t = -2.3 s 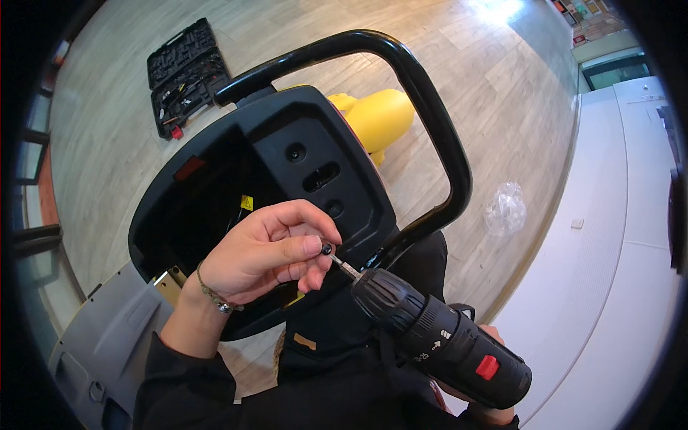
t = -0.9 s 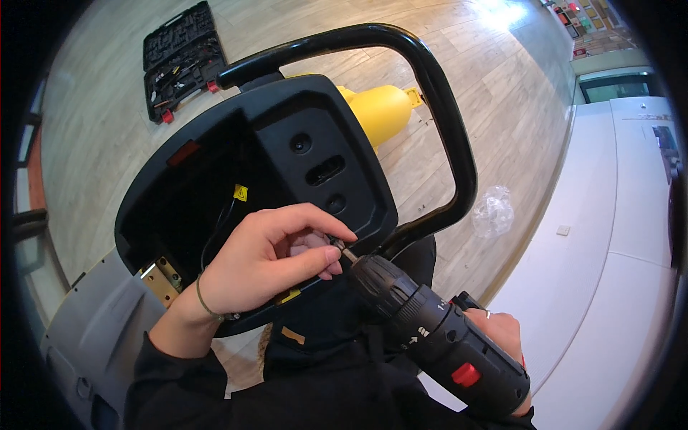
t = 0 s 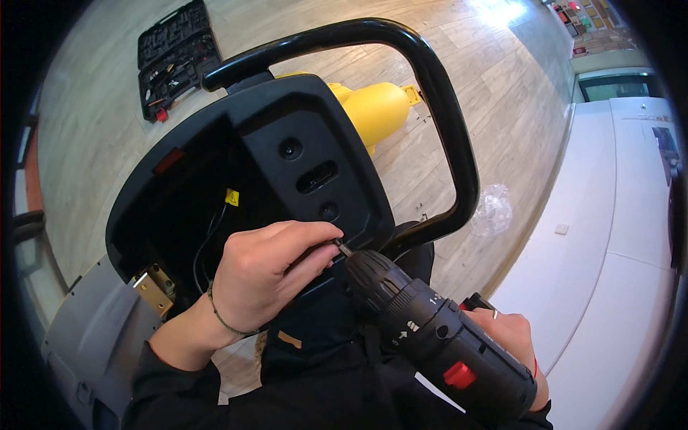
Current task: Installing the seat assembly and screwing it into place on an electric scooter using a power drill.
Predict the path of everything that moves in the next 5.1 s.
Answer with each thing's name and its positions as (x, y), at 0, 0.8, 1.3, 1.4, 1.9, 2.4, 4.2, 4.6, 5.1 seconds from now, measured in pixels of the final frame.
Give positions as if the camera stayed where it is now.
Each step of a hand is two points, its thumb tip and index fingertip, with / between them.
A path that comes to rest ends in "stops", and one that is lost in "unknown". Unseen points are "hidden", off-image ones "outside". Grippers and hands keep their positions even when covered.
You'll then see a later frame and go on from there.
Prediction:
black cordless drill: (441, 336) (441, 332) (439, 332) (440, 331) (438, 319) (439, 317) (432, 318) (436, 316) (443, 318)
short black screw: (335, 240) (328, 234) (330, 234) (330, 233) (330, 224) hidden (327, 245) (326, 241) (335, 238)
left hand: (325, 252)/(335, 235) (316, 244)/(324, 229) (319, 237)/(327, 224) (319, 236)/(327, 223) (320, 233)/(327, 223) (295, 224)/(296, 213) (310, 242)/(317, 229) (312, 235)/(317, 224) (324, 238)/(334, 225)
right hand: (451, 360)/(444, 318) (445, 356)/(442, 319) (444, 356)/(440, 316) (445, 356)/(441, 315) (434, 356)/(432, 321) (433, 350)/(435, 308) (413, 358)/(419, 333) (417, 356)/(421, 340) (439, 358)/(439, 333)

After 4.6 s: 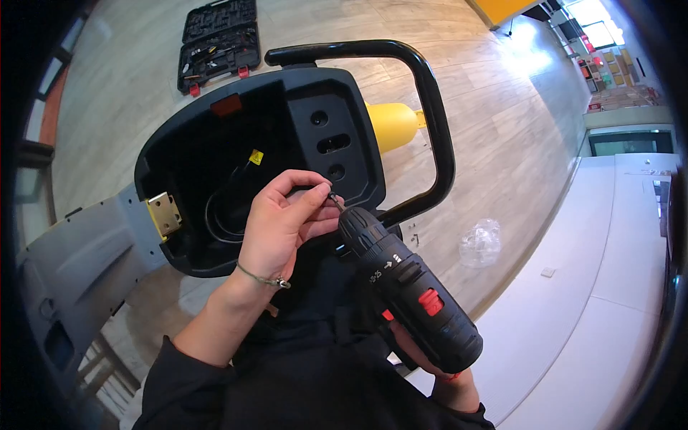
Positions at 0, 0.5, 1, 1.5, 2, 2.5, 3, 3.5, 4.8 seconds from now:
black cordless drill: (412, 288) (418, 284) (428, 276) (431, 273) (432, 260) (421, 260) (422, 265) (421, 265) (419, 275)
short black screw: (330, 195) (338, 194) (339, 189) (339, 186) (342, 179) (340, 177) hidden hidden hidden
left hand: (321, 185)/(326, 181) (329, 190)/(339, 185) (333, 197)/(344, 182) (329, 191)/(340, 181) (333, 186)/(342, 175) (320, 184)/(332, 179) (324, 178)/(333, 165) (327, 175)/(331, 170) (321, 183)/(327, 168)
right hand: (390, 329)/(396, 307) (411, 325)/(413, 296) (420, 323)/(425, 281) (410, 324)/(420, 295) (413, 314)/(422, 283) (407, 306)/(411, 269) (404, 310)/(408, 270) (405, 304)/(406, 275) (405, 313)/(414, 263)

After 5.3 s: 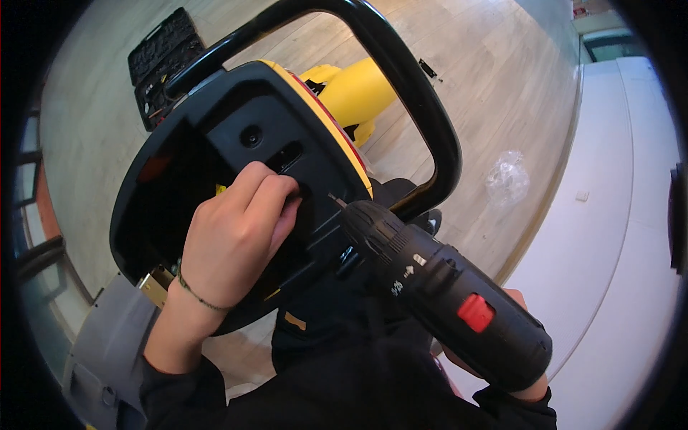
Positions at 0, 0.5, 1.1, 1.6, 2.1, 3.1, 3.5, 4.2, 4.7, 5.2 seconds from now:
black cordless drill: (449, 296) (435, 309) (438, 309) (444, 305) (442, 308) (457, 275) (457, 273) (464, 268) (452, 277) (452, 282)
left hand: (286, 209)/(290, 193) (280, 206)/(289, 190) (284, 203)/(296, 189) (290, 202)/(297, 190) (273, 210)/(274, 194) (292, 224)/(273, 216) stops
right hand: (444, 330)/(443, 294) (437, 338)/(427, 313) (445, 336)/(432, 307) (450, 336)/(438, 308) (436, 347)/(437, 310) (445, 332)/(442, 284) (448, 332)/(447, 286) (439, 337)/(436, 284) (418, 348)/(422, 304) (431, 335)/(435, 301)

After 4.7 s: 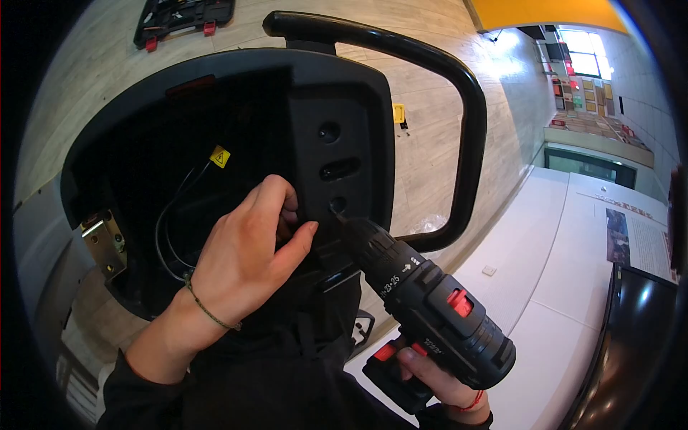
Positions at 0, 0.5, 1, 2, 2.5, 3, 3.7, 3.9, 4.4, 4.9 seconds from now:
black cordless drill: (432, 306) (428, 311) (441, 300) (450, 299) (458, 291) (462, 288) (463, 283) (464, 286) (475, 258) (478, 248)
right hand: (397, 359)/(401, 325) (402, 350)/(413, 323) (423, 339)/(435, 305) (455, 309)/(451, 274) (473, 297)/(465, 267) (463, 322)/(463, 282) (458, 328)/(464, 299) (461, 330)/(465, 298) (480, 300)/(479, 281) (486, 282)/(485, 262)

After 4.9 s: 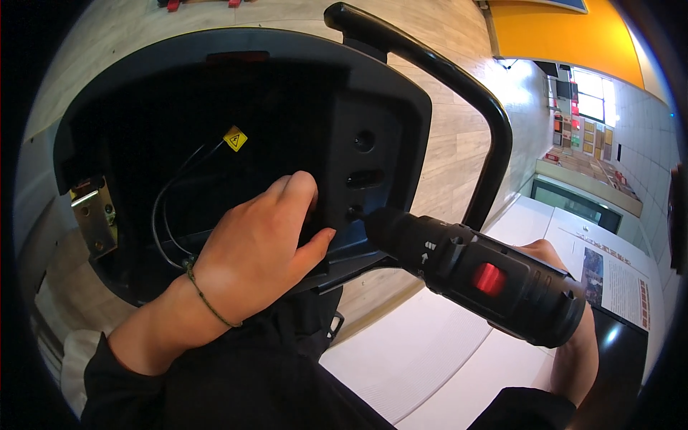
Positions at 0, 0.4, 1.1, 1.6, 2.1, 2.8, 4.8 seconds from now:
black cordless drill: (478, 274) (479, 277) (474, 282) (470, 293) (403, 358) (347, 364) (362, 354)
left hand: (321, 235)/(302, 209) (318, 236)/(305, 207) (319, 232)/(305, 205) (317, 231)/(304, 208) (324, 227)/(321, 214) (339, 185)/(349, 178) (457, 408)/(467, 394)
right hand: (482, 306)/(482, 288) (466, 344)/(459, 312) (462, 333)/(469, 305) (463, 345)/(464, 324) (381, 373)/(392, 358) (333, 380)/(340, 377) (356, 370)/(348, 354)

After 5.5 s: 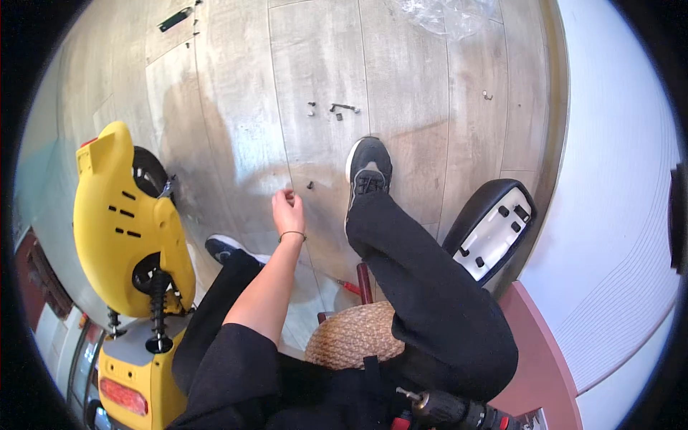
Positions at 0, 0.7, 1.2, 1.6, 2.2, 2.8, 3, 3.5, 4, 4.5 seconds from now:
black cordless drill: (457, 412) hidden hidden hidden (439, 387) (421, 402) (421, 405) (422, 406) (424, 404) (424, 412)
brass seat hinge: outside outside outside outside outside (189, 426) (186, 417) (190, 429) (193, 429) (196, 422)
left hand: (298, 196)/(291, 192) (312, 109)/(308, 103) (317, 108)/(317, 102) (313, 130)/(316, 120) (313, 321)/(312, 307) (202, 427)/(196, 425) (191, 415)/(186, 416) (198, 427)/(193, 425) (203, 427)/(202, 424) (206, 426)/(203, 418)
right hand: (427, 427)/(412, 398) (412, 411)/(399, 385) (411, 410)/(398, 385) (414, 402)/(401, 376) (444, 410)/(420, 396) (438, 404)/(406, 391) (439, 408)/(409, 393) (437, 410)/(408, 391) (436, 407)/(410, 386) (440, 416)/(411, 395)

